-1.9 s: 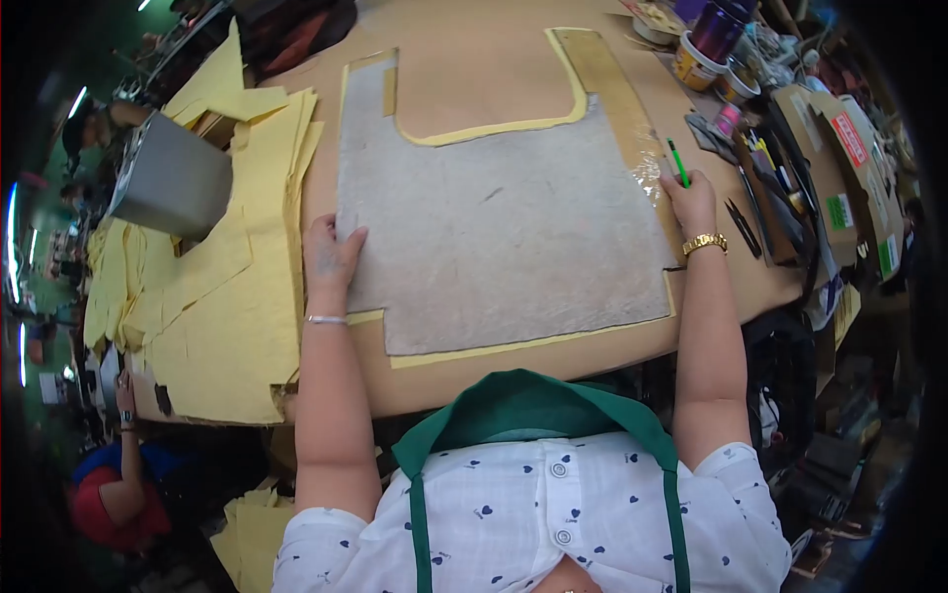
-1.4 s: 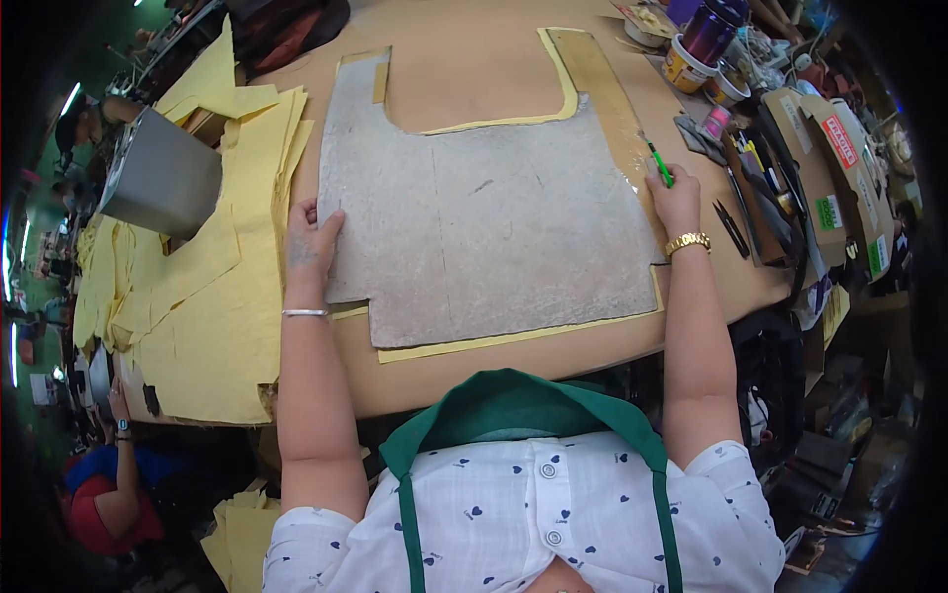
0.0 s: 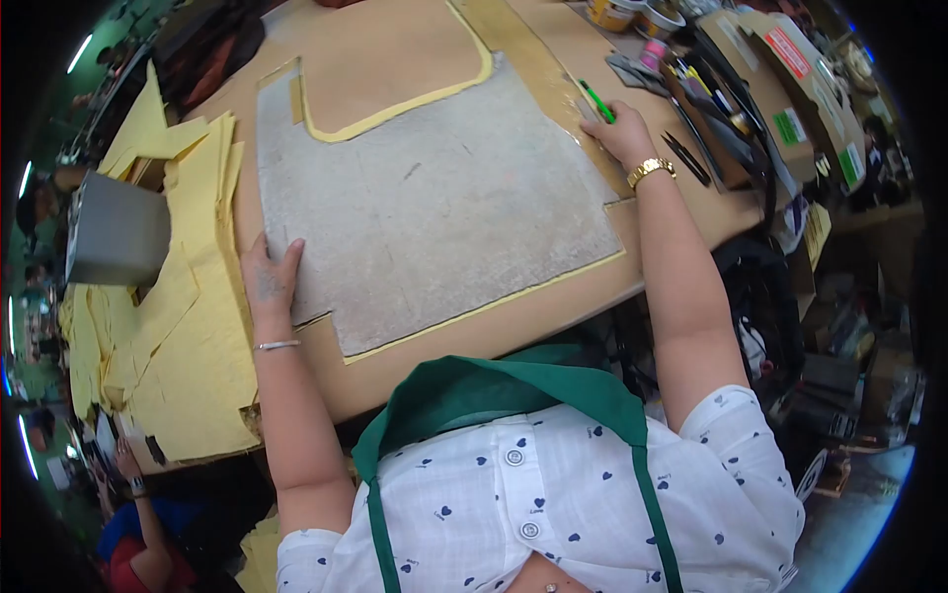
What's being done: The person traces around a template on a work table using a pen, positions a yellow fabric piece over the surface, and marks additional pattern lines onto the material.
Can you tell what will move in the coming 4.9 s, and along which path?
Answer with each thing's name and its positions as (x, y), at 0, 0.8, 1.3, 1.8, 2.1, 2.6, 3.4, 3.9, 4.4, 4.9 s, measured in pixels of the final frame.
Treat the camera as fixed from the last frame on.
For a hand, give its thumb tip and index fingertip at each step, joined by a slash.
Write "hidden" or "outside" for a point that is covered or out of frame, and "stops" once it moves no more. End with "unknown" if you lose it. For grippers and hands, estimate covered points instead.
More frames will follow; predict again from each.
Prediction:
grey U-shaped cardboard template: (432, 208) (408, 211) (410, 212) (419, 206) (421, 203) (420, 208) (397, 209) (395, 208) (400, 213) (406, 205)
green pencil: (597, 101) (614, 150) (610, 143) (589, 150) (592, 141) (593, 139) (603, 138) stops
left hand: (299, 247)/(267, 235) (282, 315)/(262, 284) (293, 328)/(270, 294) (271, 269)/(248, 253) (264, 247)/(259, 247) (270, 257)/(260, 247) (278, 260)/(262, 246) (277, 260)/(262, 245) (277, 265)/(262, 246) (277, 263)/(256, 240)
right hand: (582, 126)/(596, 116) (607, 161)/(618, 152) (599, 157)/(618, 154) (586, 165)/(604, 155) stops

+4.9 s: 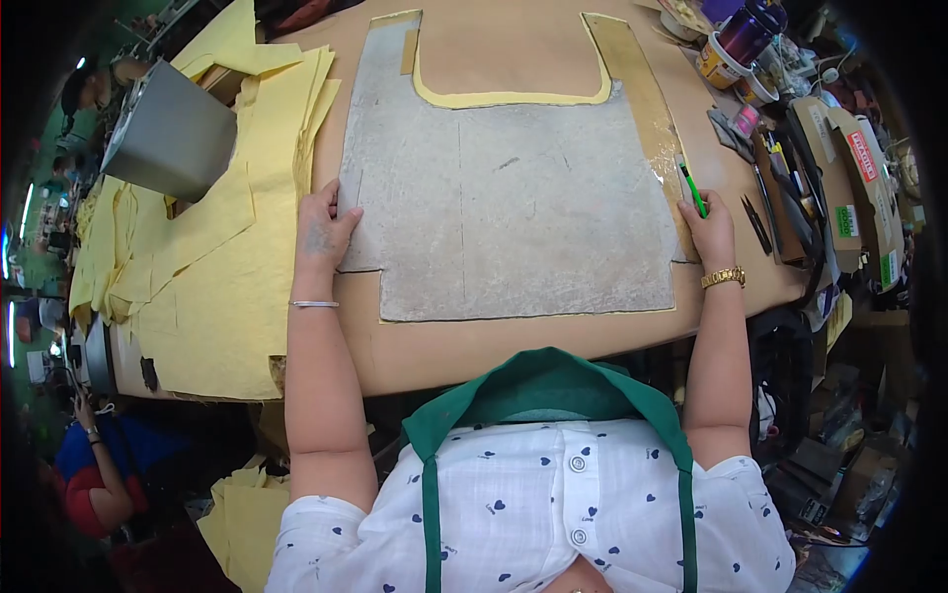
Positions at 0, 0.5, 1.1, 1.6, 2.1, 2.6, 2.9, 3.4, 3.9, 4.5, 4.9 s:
green pencil: (693, 191) (693, 192) (692, 192) (694, 193) (695, 201) (694, 198) (681, 76) outside outside (376, 11) (392, 8)
left hand: (352, 213)/(334, 183) (354, 213)/(338, 179) (362, 219)/(369, 188) (363, 221)/(370, 188) (436, 88)/(417, 69) (419, 39)/(390, 30) (416, 38)/(387, 29) (413, 38)/(386, 29) (412, 37)/(387, 29) (400, 36)/(385, 30) (401, 36)/(387, 30)
right hand: (681, 204)/(693, 198) (681, 203)/(694, 199) (681, 203)/(695, 199) (682, 203)/(696, 198) (686, 208)/(695, 199) (685, 207)/(693, 194) (659, 85)/(664, 92) (408, 11)/(420, 10) (416, 11)/(427, 10) outside/(372, 2) outside/(391, 1)

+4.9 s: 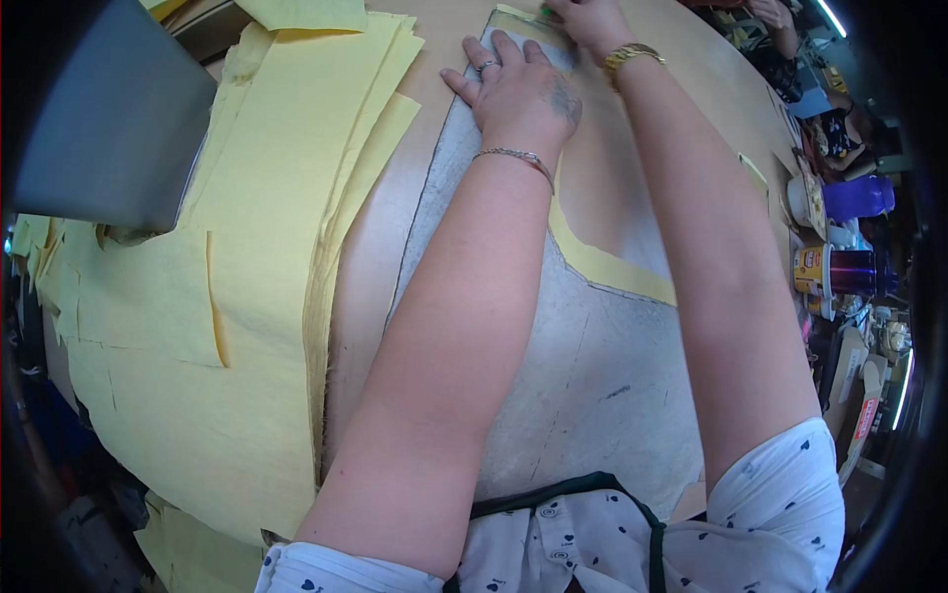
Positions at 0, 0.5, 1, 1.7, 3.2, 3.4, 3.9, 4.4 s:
green pencil: (547, 12) (625, 14) (620, 51) (598, 217) (720, 368) (724, 371) (726, 399) (640, 58)
left hand: (549, 75)/(525, 45) (548, 80)/(529, 43) (541, 85)/(525, 41) (539, 86)/(522, 39) (566, 315)/(561, 252) (564, 315)/(559, 254) (562, 96)/(565, 74) (549, 93)/(553, 71)
right hand: outside/(551, 0) (596, 24)/(604, 31) (591, 49)/(591, 52) (573, 220)/(573, 217) (720, 392)/(729, 386) (723, 389)/(731, 385) (716, 398)/(717, 397) (609, 46)/(605, 52)

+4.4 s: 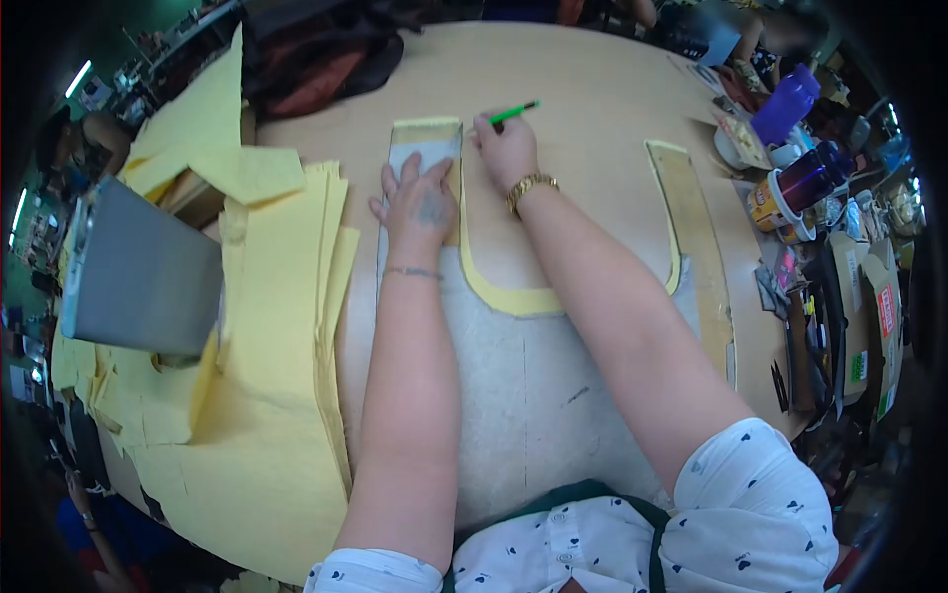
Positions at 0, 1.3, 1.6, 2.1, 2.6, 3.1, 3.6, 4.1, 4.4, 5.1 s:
green pencil: (508, 114) (715, 267) (714, 265) (712, 265) (713, 253) (678, 135) (696, 140) (696, 140) (529, 122) (497, 297)
right hand: (478, 120)/(481, 123) (683, 284)/(683, 280) (684, 282)/(685, 279) (685, 283)/(685, 279) (688, 275)/(687, 272) (660, 149)/(659, 149) (677, 137)/(675, 133) (674, 137)/(673, 135) (500, 136)/(502, 132) (485, 310)/(489, 301)

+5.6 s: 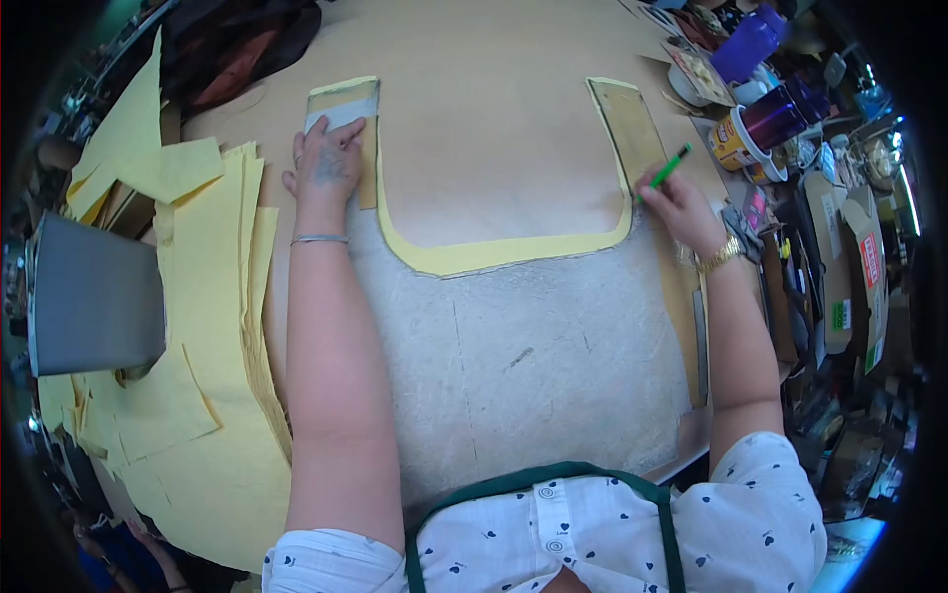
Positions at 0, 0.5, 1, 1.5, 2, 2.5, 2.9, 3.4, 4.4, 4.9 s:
green pencil: (668, 168) (639, 66) (442, 78) (380, 198) (668, 178) (645, 67) (632, 66) (620, 59) (701, 148) (721, 260)
left hand: (353, 141)/(359, 123) (356, 140)/(360, 122) (358, 141)/(360, 122) (353, 144)/(361, 123) (355, 140)/(358, 122) (348, 140)/(351, 121) (644, 141)/(629, 109) (647, 162)/(626, 114) (657, 176)/(626, 114) (653, 174)/(626, 115)
right hand: (645, 193)/(644, 187) (611, 64)/(612, 64) (412, 97)/(416, 96) (371, 227)/(377, 214) (646, 201)/(645, 198) (621, 61)/(619, 61) (607, 66)/(610, 69) (600, 68)/(604, 70) (681, 153)/(681, 150) (705, 239)/(707, 235)

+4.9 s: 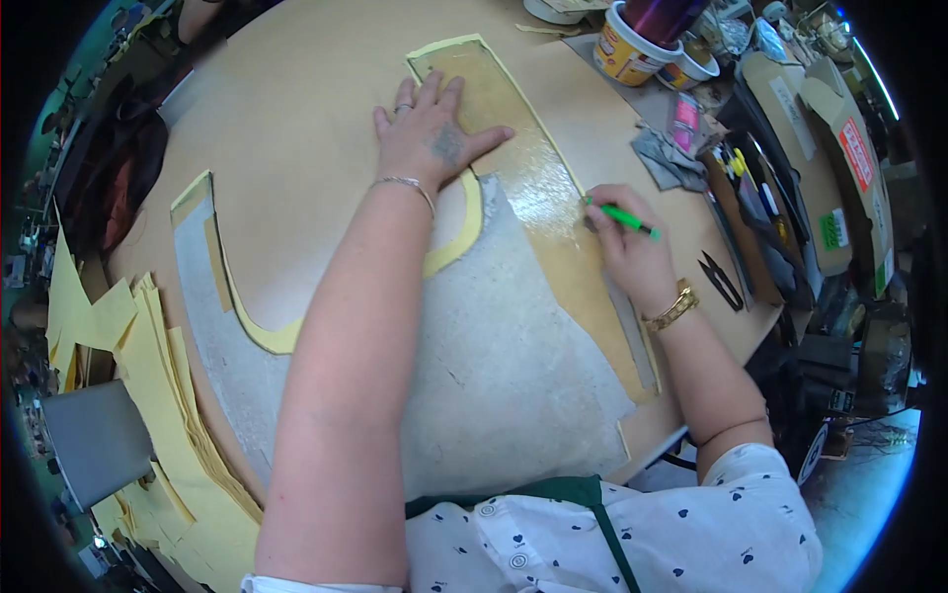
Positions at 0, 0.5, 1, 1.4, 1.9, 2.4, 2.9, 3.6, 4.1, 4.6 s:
grey U-shaped cardboard template: (437, 363) (437, 363) (437, 363) (437, 363) (437, 363) (415, 363) (445, 349) (488, 275) (495, 302) (478, 345)
green pencil: (625, 219) (630, 229) (674, 326) (604, 158) (730, 462) (650, 302) (668, 290) (729, 264) (728, 266) (691, 301)
yellow U-shaped fabric piece: (444, 255) (444, 255) (444, 255) (444, 255) (444, 255) (444, 255) (444, 255) (269, 371) (306, 482) (309, 529)
left hand: (505, 137)/(453, 80) (600, 333)/(577, 245) (600, 331)/(576, 243) (596, 332)/(573, 242) (584, 343)/(566, 280) (291, 503)/(259, 494) (288, 498)/(279, 488) (301, 508)/(278, 502) (242, 534)/(245, 526) (248, 564)/(244, 530)
right hand: (593, 199)/(597, 192) (601, 223)/(606, 215) (647, 324)/(651, 316) (580, 170)/(583, 161) (702, 464)/(699, 456) (643, 323)/(651, 312) (653, 318)/(645, 288) (698, 278)/(682, 259) (699, 284)/(687, 258) (672, 318)/(689, 309)

